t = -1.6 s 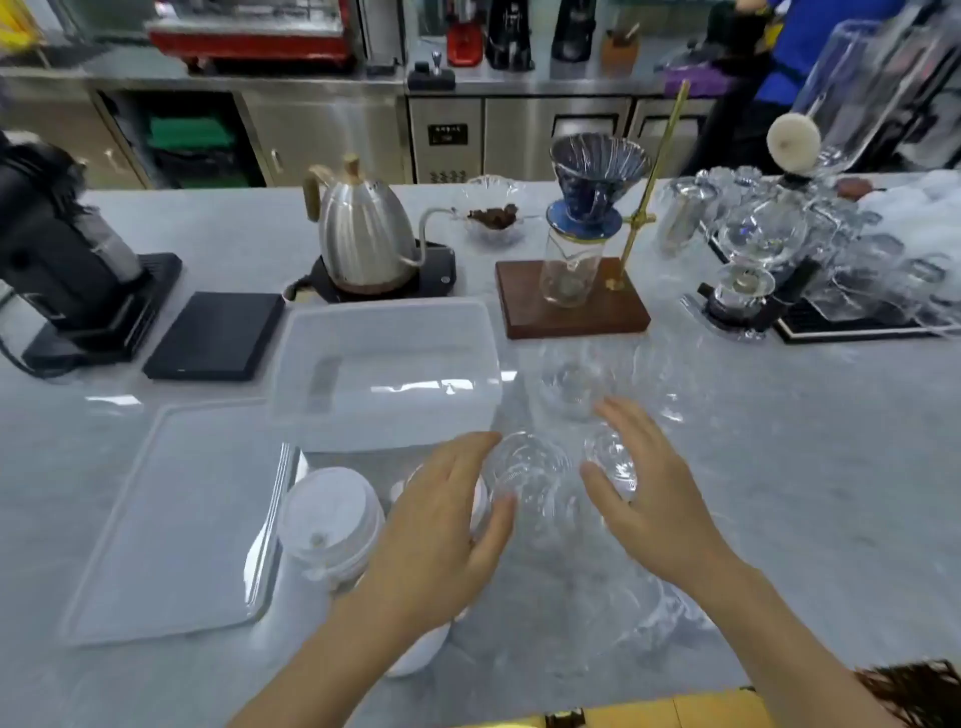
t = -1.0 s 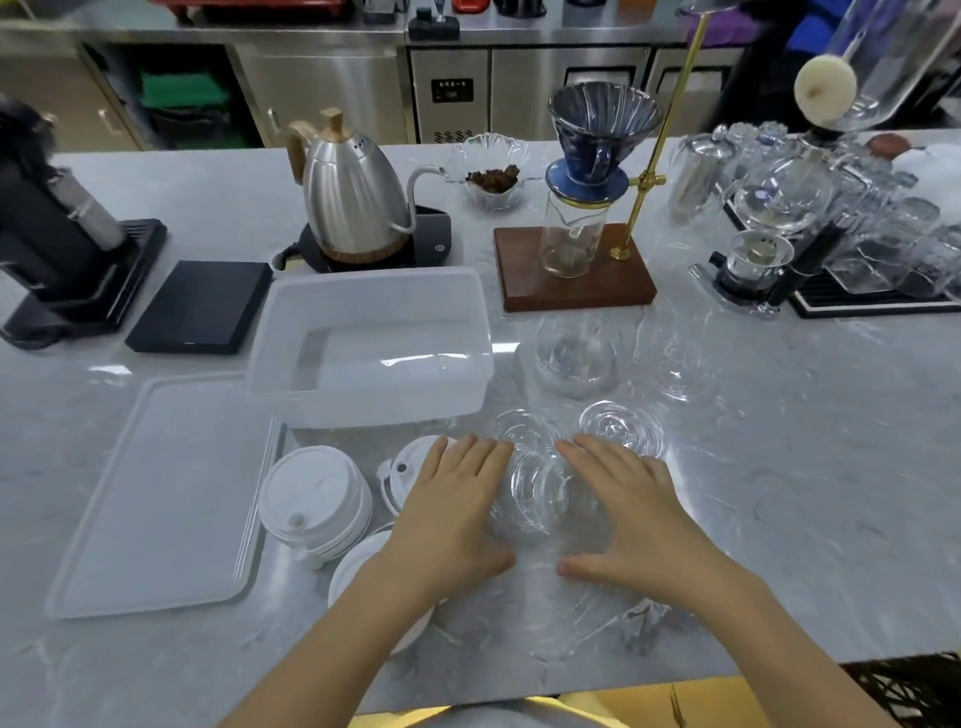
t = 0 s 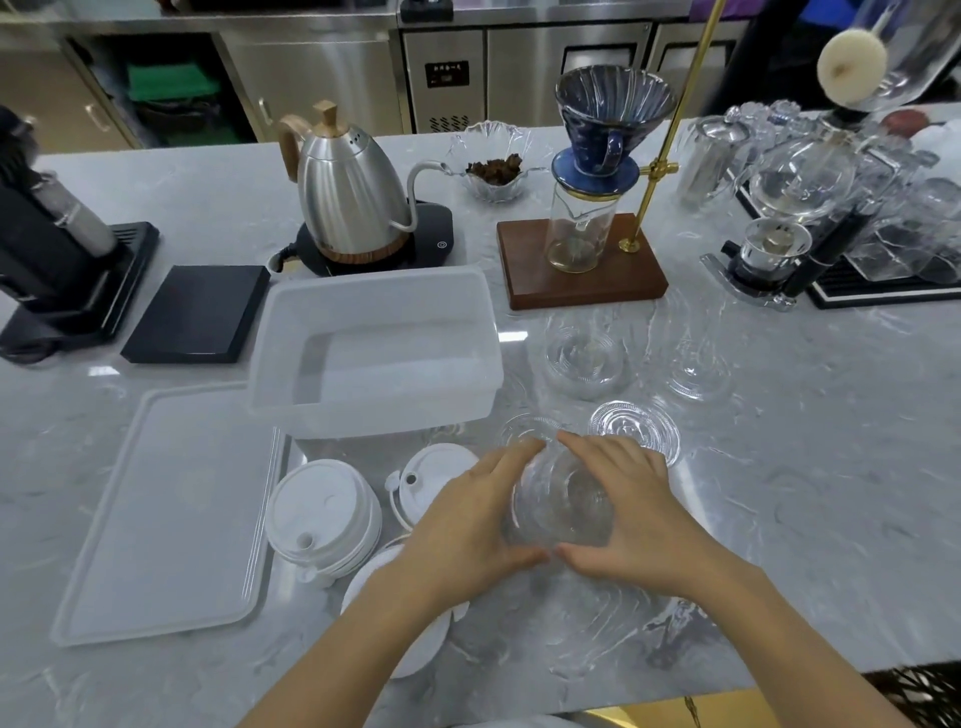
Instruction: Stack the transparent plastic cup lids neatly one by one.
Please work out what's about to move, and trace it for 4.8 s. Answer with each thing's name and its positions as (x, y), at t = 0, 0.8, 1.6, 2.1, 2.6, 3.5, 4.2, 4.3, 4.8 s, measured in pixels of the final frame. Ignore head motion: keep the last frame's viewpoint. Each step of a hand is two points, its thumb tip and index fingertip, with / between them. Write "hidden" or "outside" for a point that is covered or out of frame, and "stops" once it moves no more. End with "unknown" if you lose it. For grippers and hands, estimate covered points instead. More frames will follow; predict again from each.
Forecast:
clear plastic lid stack: (563, 495) (585, 487) (586, 485) (623, 506) (695, 507) (626, 489) (623, 469) (624, 471) (663, 482)
clear plastic cup lid: hidden hidden hidden hidden (565, 516) (558, 487) hidden hidden hidden
left hand: (558, 549)/(544, 433) (537, 489)/(523, 452) (588, 488)/(580, 466) (598, 502)/(597, 482) (591, 558)/(562, 457) (601, 550)/(566, 430) (562, 480)/(578, 428) (557, 477)/(580, 431) (590, 483)/(615, 461)
right hand: (552, 556)/(551, 435) (569, 541)/(594, 419) (555, 554)/(575, 415) (579, 567)/(602, 440) (636, 551)/(677, 435) (581, 548)/(607, 429) (570, 525)/(607, 410) (575, 525)/(609, 413) (604, 515)/(646, 429)

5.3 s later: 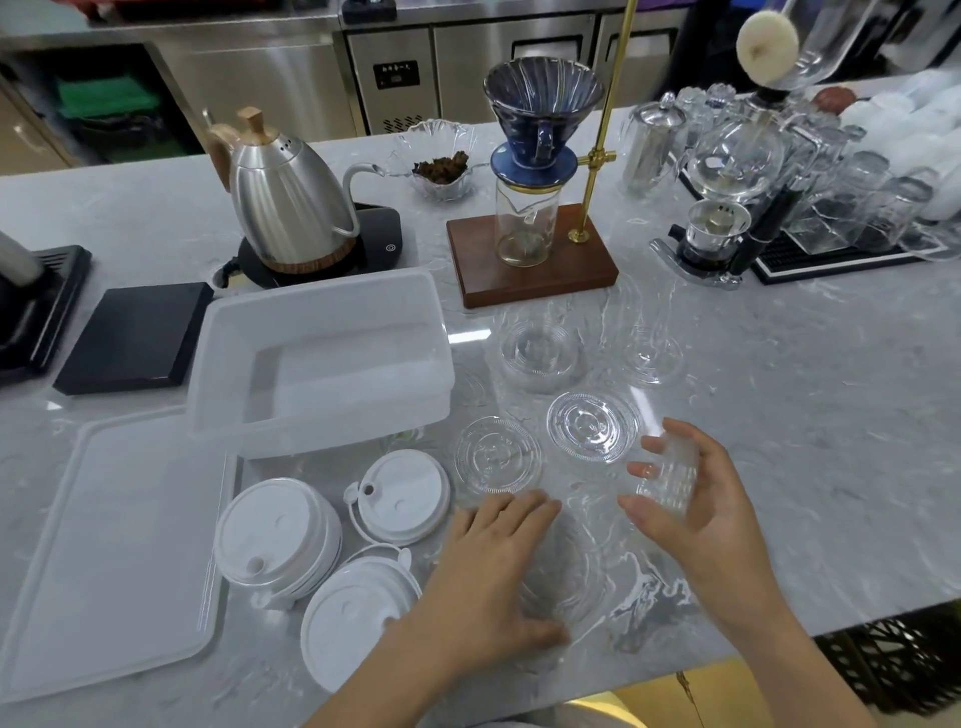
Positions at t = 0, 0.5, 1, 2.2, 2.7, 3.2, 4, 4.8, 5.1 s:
clear plastic lid stack: (673, 474) (614, 491) (593, 497) (553, 497) (549, 503) (598, 464) (614, 444) (568, 474) (566, 476)
clear plastic cup lid: (553, 567) (533, 527) (513, 510) (504, 510) hidden hidden hidden hidden hidden
clear plastic cup lid: (497, 453) (497, 453) (497, 453) (497, 453) (497, 453) (499, 457) (523, 457) (513, 482) (518, 486)
left hand: (571, 635)/(566, 500) (575, 582)/(535, 454) (558, 558)/(504, 441) (564, 576)/(512, 436) (574, 590)/(527, 434) (520, 474)/(501, 429) (544, 504)/(512, 402) (576, 557)/(517, 392) (582, 570)/(528, 402)
right hand: (628, 509)/(660, 426) (575, 531)/(593, 436) (563, 543)/(570, 441) (528, 540)/(524, 439) (522, 541)/(522, 445) (568, 500)/(579, 420) (575, 479)/(596, 397) (543, 521)/(536, 421) (536, 513)/(535, 421)

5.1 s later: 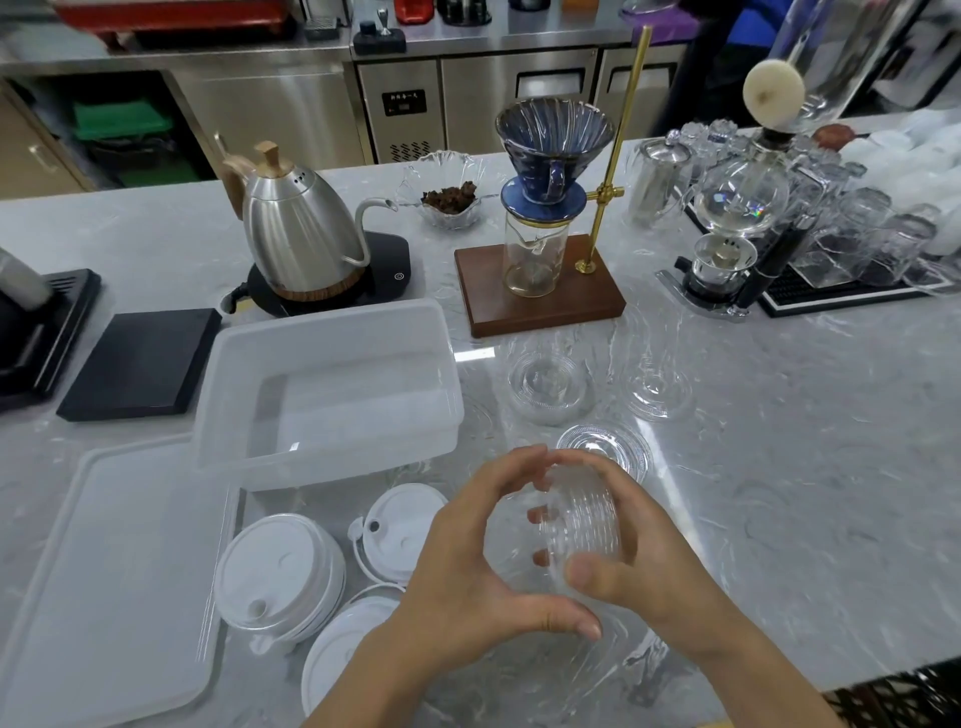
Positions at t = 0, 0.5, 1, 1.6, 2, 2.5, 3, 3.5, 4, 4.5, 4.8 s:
clear plastic lid stack: (581, 522) (556, 535) (509, 584) (499, 575) (500, 572) (511, 572) (512, 555) (502, 570) (518, 570) (536, 562) (580, 541)
clear plastic cup lid: (602, 455) (602, 455) (602, 455) (599, 456) (605, 459) (590, 479) (523, 534) hidden hidden hidden hidden
clear plastic cup lid: hidden hidden hidden hidden hidden hidden (603, 464) (603, 464) (606, 463) (646, 437) (632, 468)
left hand: (599, 624)/(542, 443) (511, 469)/(568, 481) (534, 536)/(560, 510) (494, 521)/(523, 502) (498, 518)/(522, 496) (505, 519)/(535, 506) (490, 504)/(546, 497) (487, 522)/(535, 498) (508, 516)/(543, 497) (528, 503)/(556, 492) (567, 486)/(587, 479)
right hand: (553, 566)/(547, 461) (519, 617)/(523, 466) (466, 658)/(469, 486) (554, 498)/(584, 410) (568, 497)/(582, 411) (592, 515)/(597, 465) (502, 592)/(508, 501) (496, 594)/(486, 514) (559, 483)/(616, 413) (598, 464)/(637, 392) (611, 514)/(645, 463)

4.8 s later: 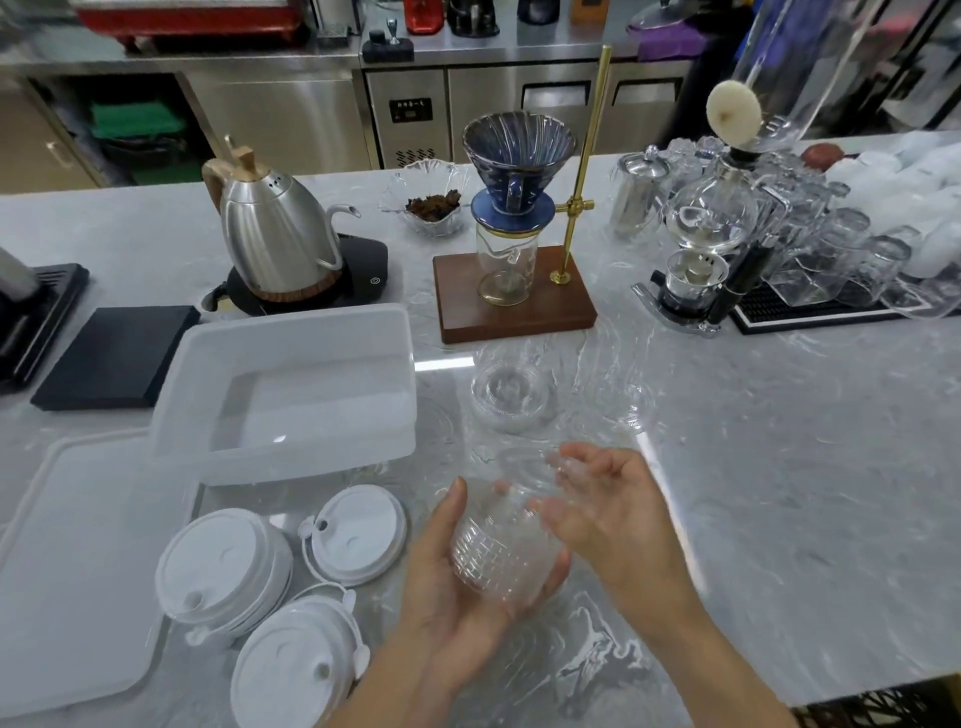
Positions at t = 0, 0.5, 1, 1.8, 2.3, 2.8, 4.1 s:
clear plastic lid stack: (505, 548) (573, 525) (585, 519) (540, 525) (520, 531) (493, 540) (384, 560)
clear plastic cup lid: (620, 402) (620, 402) (620, 402) (629, 380) (562, 430) hidden hidden
left hand: (488, 492)/(524, 487) (567, 480)/(592, 469) (576, 472)/(574, 451) (522, 466)/(529, 455) (505, 471)/(517, 457) (487, 481)/(509, 466) (377, 502)/(414, 470)
right hand: (533, 522)/(579, 474) (573, 527)/(544, 453) (611, 444)/(588, 416) (600, 408)/(607, 347) (566, 466)/(545, 404) (488, 533)/(472, 457) (465, 437)/(480, 344)

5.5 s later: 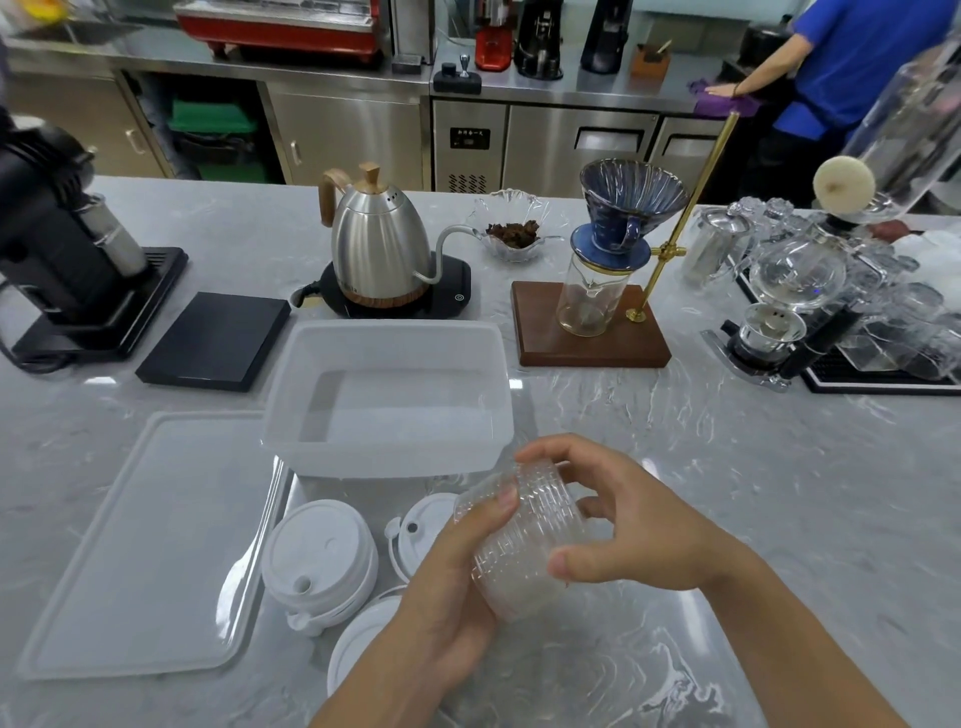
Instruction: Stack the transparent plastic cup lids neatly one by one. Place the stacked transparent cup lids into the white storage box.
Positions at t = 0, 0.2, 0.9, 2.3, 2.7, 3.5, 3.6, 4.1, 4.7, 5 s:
clear plastic lid stack: (520, 540) (521, 544) (521, 554) (526, 504) (455, 467) (439, 372) (445, 372) (457, 381) stops
left hand: (532, 493)/(550, 475) (535, 501)/(552, 479) (545, 502)/(561, 486) (540, 535)/(498, 441) (464, 485)/(438, 428) (446, 374)/(434, 368) (451, 374)/(438, 370) (464, 373)/(436, 362) (374, 314)/(364, 289) (271, 508)/(258, 485)
right hand: (540, 561)/(515, 461) (538, 568)/(510, 463) (511, 592)/(492, 472) (527, 500)/(498, 456) (481, 420)/(457, 410) (502, 380)/(501, 372) (502, 381)/(495, 376) (502, 379)/(497, 380) (543, 389)/(542, 374) (520, 515)/(516, 497)

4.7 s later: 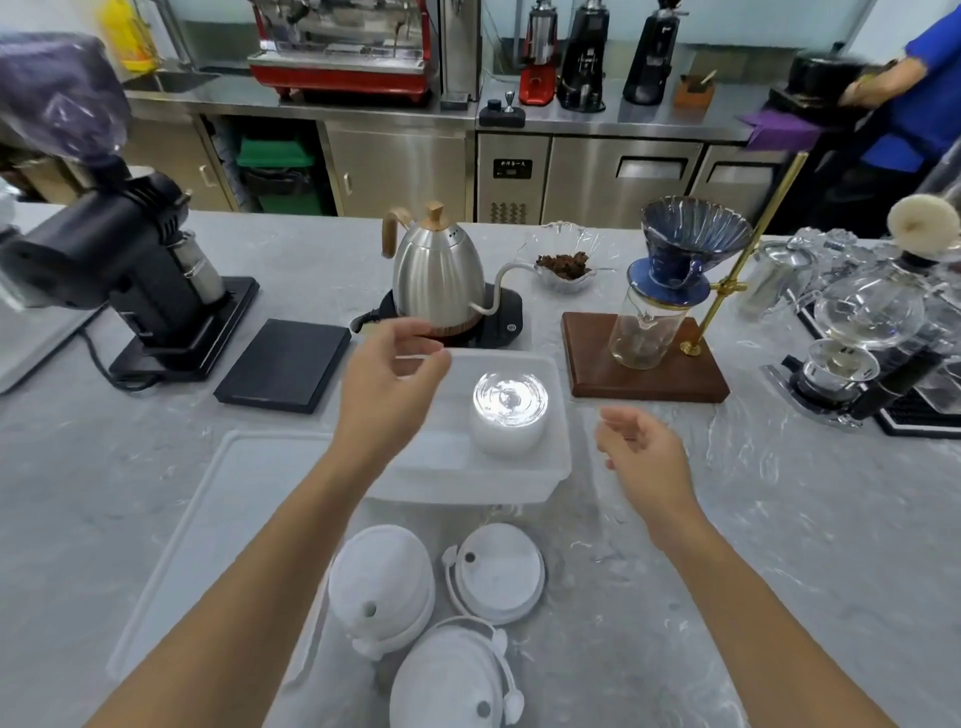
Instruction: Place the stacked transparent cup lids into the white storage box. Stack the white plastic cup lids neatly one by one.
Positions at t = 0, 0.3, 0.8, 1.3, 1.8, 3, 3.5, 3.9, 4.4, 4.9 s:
white plastic cup lids: (449, 683) (449, 683) (445, 707) (456, 720) (462, 715) (452, 664) (438, 651) (456, 650) (461, 687) (462, 693)
white plastic cup lids: hidden hidden hidden hidden hidden (533, 679) (560, 658) (554, 643) (495, 685) (491, 693)
left hand: (441, 353)/(431, 328) (353, 542)/(340, 518) outside/(416, 675) outside/(439, 670) outside/(446, 682) (445, 657)/(478, 606) (411, 625)/(481, 596) (441, 611)/(494, 596) outside/(499, 605) (507, 721)/(492, 596)
right hand: (600, 427)/(599, 412) (580, 558)/(576, 538) (516, 696)/(501, 660) (527, 713)/(507, 682) (529, 711)/(510, 676) outside/(534, 583) (567, 721)/(553, 553) (560, 703)/(557, 551) outside/(482, 589) outside/(475, 598)

